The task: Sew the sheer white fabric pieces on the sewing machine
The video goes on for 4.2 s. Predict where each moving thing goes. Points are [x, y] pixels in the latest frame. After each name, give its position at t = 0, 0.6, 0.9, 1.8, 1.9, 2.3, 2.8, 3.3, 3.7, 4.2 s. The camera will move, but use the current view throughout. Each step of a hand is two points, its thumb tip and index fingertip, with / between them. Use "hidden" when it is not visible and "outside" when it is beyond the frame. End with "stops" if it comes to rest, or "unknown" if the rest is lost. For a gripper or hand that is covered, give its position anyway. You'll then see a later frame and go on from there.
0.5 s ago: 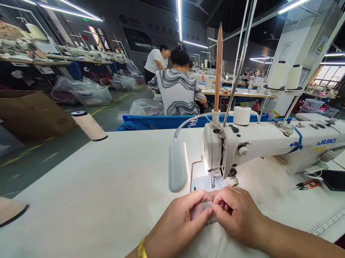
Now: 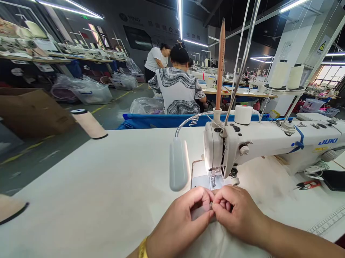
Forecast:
sheer white fabric piece: [211, 231] [211, 230] [211, 230] [214, 216] [214, 212] [209, 206] [209, 205] [209, 194] [208, 192] [214, 204]
left hand: [213, 210]/[203, 216] [212, 207]/[212, 212] [210, 203]/[204, 218] [207, 201]/[213, 206] [205, 199]/[213, 202] [202, 196]/[212, 193] [201, 195]/[212, 192] [199, 194]/[203, 200] [204, 188]/[207, 200] [201, 206]/[212, 217]
right hand: [216, 208]/[220, 213] [216, 206]/[219, 211] [218, 205]/[221, 210] [222, 198]/[218, 206] [223, 197]/[218, 204] [223, 194]/[220, 200] [226, 199]/[221, 204] [220, 192]/[216, 200] [220, 188]/[217, 197] [229, 207]/[228, 216]

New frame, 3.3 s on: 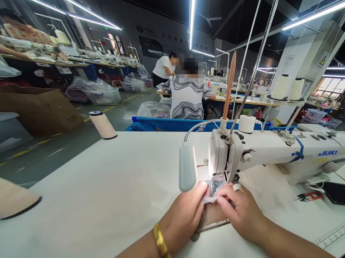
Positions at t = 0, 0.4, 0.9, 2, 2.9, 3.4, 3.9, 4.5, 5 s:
sheer white fabric piece: [210, 200] [210, 197] [215, 210] [214, 203] [213, 197] [215, 207] [219, 207] [217, 203] [217, 200]
left hand: [201, 199]/[204, 205] [205, 193]/[208, 206] [202, 211]/[212, 224] [204, 207]/[213, 218] [208, 200]/[212, 203] [209, 215]/[200, 218] [212, 217]/[214, 214] [209, 215]/[216, 210] [209, 214]/[217, 210]
right hand: [221, 198]/[217, 206] [221, 194]/[218, 203] [229, 214]/[228, 224] [227, 209]/[223, 214] [228, 199]/[218, 196] [232, 205]/[226, 208] [227, 204]/[219, 203] [225, 208]/[222, 212] [227, 206]/[227, 212]

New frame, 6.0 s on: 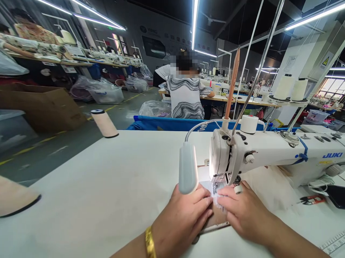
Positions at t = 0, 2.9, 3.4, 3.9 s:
sheer white fabric piece: [216, 198] [133, 197] [101, 198] [101, 198]
sheer white fabric piece: hidden hidden [245, 192] [233, 234]
right hand: [229, 209]/[219, 208] [149, 219]/[159, 192] [244, 205]/[239, 200] outside

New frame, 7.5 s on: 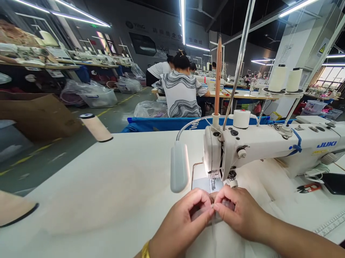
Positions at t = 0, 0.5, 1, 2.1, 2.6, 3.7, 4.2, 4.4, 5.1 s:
sheer white fabric piece: [212, 231] [213, 231] [213, 232] [213, 233] [213, 233] [215, 232] [215, 229] [217, 227] [220, 215]
left hand: [215, 205]/[206, 216] [217, 206]/[212, 206] [215, 207]/[211, 209] [214, 208]/[206, 219] [216, 208]/[209, 219] [217, 209]/[208, 215] [209, 205]/[202, 219] [209, 201]/[209, 210] [209, 207]/[214, 209]
right hand: [215, 209]/[220, 212] [216, 210]/[218, 211] [215, 209]/[216, 209] [212, 216]/[215, 211] [210, 216]/[214, 206] [215, 210]/[216, 214] [217, 203]/[219, 208] [220, 200]/[217, 202] [224, 197]/[219, 203]

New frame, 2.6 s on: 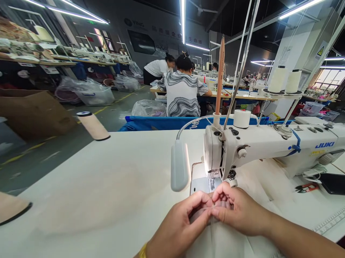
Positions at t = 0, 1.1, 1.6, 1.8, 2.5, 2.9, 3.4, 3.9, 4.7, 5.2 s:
sheer white fabric piece: [212, 232] [215, 232] [215, 229] [216, 227] [219, 215] [218, 210] [216, 209] [215, 195] [217, 211] [214, 207]
left hand: [215, 207]/[208, 219] [217, 209]/[207, 215] [209, 205]/[201, 218] [209, 201]/[209, 210] [208, 207]/[213, 208] [208, 207]/[217, 196] [206, 242]/[215, 204] [203, 200]/[208, 202] [208, 213]/[215, 224] [204, 201]/[211, 210]
right hand: [210, 216]/[213, 206] [215, 209]/[215, 213] [217, 203]/[218, 208] [219, 200]/[216, 202] [223, 197]/[218, 203] [223, 193]/[215, 193] [219, 212]/[219, 205] [224, 189]/[224, 199] [217, 217]/[230, 224] [218, 208]/[226, 213]

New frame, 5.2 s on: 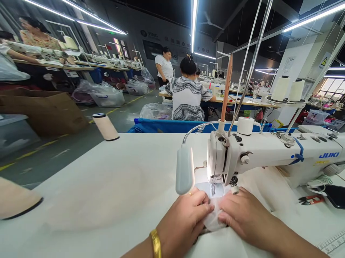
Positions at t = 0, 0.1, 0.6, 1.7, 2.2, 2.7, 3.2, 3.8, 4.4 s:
sheer white fabric piece: [215, 214] [214, 212] [212, 197] [215, 209] [214, 205] [214, 200] [211, 196] [216, 212] [216, 211]
left hand: [205, 207]/[212, 217] [205, 204]/[211, 214] [207, 196]/[210, 210] [209, 211]/[215, 219] [202, 207]/[210, 217] [205, 200]/[211, 207] [206, 207]/[203, 205] [207, 217]/[213, 224] [208, 216]/[215, 225]
right hand: [219, 216]/[227, 221] [215, 223]/[225, 219] [222, 194]/[221, 206] [216, 221]/[222, 223] [219, 214]/[225, 219] [221, 207]/[219, 206] [222, 210]/[218, 210] [229, 214]/[226, 221] [228, 212]/[220, 216]

